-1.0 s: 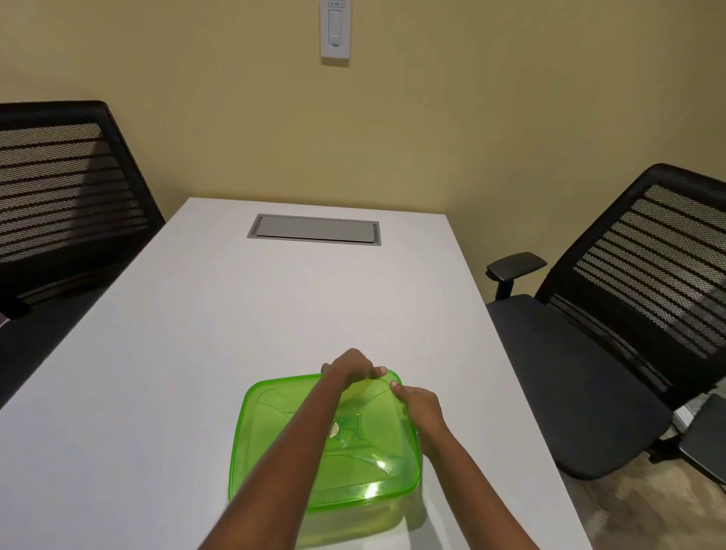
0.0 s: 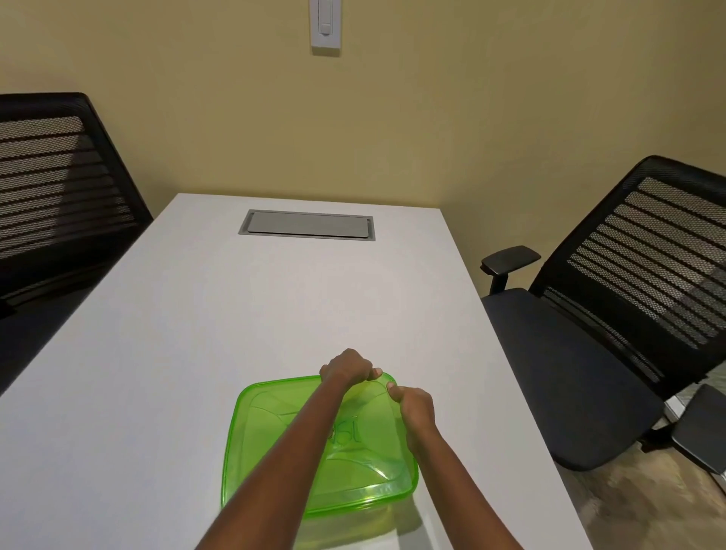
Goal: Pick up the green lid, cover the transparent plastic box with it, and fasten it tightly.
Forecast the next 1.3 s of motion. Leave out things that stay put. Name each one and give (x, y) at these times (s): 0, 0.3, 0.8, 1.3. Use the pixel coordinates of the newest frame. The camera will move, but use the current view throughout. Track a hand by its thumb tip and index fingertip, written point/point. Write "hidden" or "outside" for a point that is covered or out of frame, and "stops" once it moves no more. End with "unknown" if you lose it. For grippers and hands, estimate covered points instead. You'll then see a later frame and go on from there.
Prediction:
transparent plastic box: (324, 481) (323, 480) (323, 484) (321, 500)
left hand: (377, 371)/(357, 371) (374, 365)/(361, 359) (322, 412)/(303, 375) (323, 472)/(291, 425)
right hand: (386, 388)/(388, 401) (390, 384)/(397, 404) (372, 412)/(392, 384) (330, 475)/(352, 487)

